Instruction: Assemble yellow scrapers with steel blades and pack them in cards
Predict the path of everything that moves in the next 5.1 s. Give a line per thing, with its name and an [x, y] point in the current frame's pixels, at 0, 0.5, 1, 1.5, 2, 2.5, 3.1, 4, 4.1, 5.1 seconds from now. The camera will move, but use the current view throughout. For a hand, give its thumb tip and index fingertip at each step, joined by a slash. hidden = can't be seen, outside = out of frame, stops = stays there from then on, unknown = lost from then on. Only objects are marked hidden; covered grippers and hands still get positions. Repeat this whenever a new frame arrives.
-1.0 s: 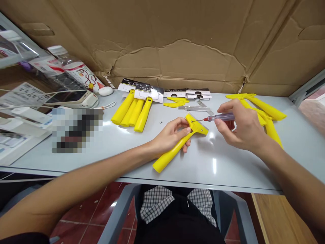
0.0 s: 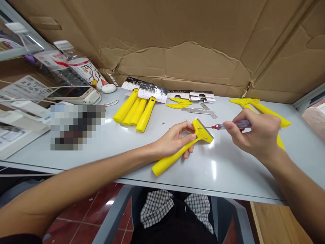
right hand: [220, 122]/[234, 129] [224, 123]/[224, 125] [218, 123]/[228, 130] [215, 126]/[224, 126] [221, 127]/[225, 123] [221, 121]/[228, 125] [216, 125]/[225, 127] [223, 126]/[221, 117] [220, 126]/[222, 121] [224, 123]/[222, 120]

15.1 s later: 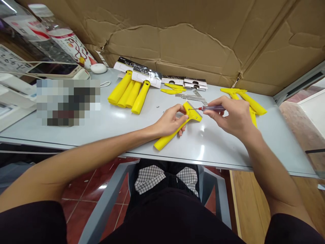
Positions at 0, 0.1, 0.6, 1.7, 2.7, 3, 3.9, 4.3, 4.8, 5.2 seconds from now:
yellow scraper: [177, 129] [177, 129] [177, 129] [175, 126] [173, 114] [173, 115] [172, 115] [169, 108] [162, 88] [158, 83]
screwdriver with clear purple handle: [209, 108] [208, 108] [210, 109] [215, 145] [219, 118] [218, 117] [216, 120] stops
black and white packaging card: [196, 83] [196, 83] [196, 83] [196, 83] [196, 83] [196, 83] [195, 79] [203, 80] [192, 96] [188, 107]
left hand: [188, 117]/[188, 115] [189, 116]/[187, 115] [190, 117]/[188, 115] [186, 112]/[185, 110] [182, 102]/[184, 100] [181, 102]/[184, 100] [179, 100]/[182, 98] [174, 92]/[176, 92] [157, 75]/[158, 73] [149, 70]/[149, 66]
right hand: [204, 112]/[207, 109] [202, 112]/[209, 108] [203, 108]/[212, 110] [193, 127]/[197, 128] [213, 115]/[214, 114] [211, 109]/[215, 111] [200, 82]/[208, 80] [209, 86]/[218, 86] [203, 100]/[209, 99] [202, 113]/[207, 109]

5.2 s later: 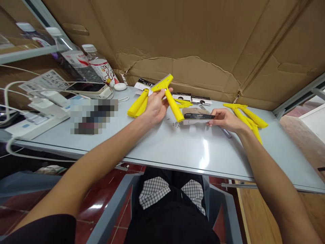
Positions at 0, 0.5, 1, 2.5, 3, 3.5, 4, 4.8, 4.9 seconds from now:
yellow scraper: [170, 99] [176, 101] [180, 103] [194, 130] [196, 131] [191, 122] [194, 119] [190, 125] [191, 125]
black and white packaging card: [198, 119] [198, 122] [194, 121] [193, 119] [195, 117] [189, 109] [194, 110] [186, 106] [188, 106]
left hand: [164, 89]/[164, 86] [172, 94]/[169, 87] [179, 100]/[169, 88] [187, 110]/[188, 106] [190, 115]/[191, 107] [188, 112]/[186, 99] [192, 115]/[190, 104] [188, 111]/[184, 103] [188, 111]/[183, 103]
right hand: [209, 124]/[213, 121] [206, 123]/[212, 122] [200, 121]/[209, 120] [200, 117]/[207, 117] [202, 115]/[209, 115] [196, 122]/[200, 111] [194, 123]/[202, 104] [194, 133]/[199, 104] [193, 134]/[198, 105]

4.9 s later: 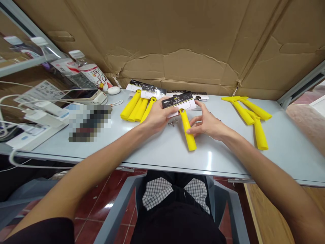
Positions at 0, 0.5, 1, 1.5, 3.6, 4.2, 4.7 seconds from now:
yellow scraper: [186, 124] [192, 131] [202, 150] [201, 143] [196, 138] [182, 125] [150, 101]
black and white packaging card: [179, 104] [183, 111] [200, 127] [201, 123] [195, 120] [181, 107] [153, 81]
left hand: [180, 109]/[175, 101] [185, 114]/[182, 104] [196, 133]/[200, 130] [195, 129]/[199, 125] [198, 142]/[201, 131] [185, 130]/[189, 118] [159, 99]/[162, 91]
right hand: [188, 133]/[193, 102] [193, 133]/[194, 107] [205, 149]/[197, 138] [199, 147]/[197, 137] unknown

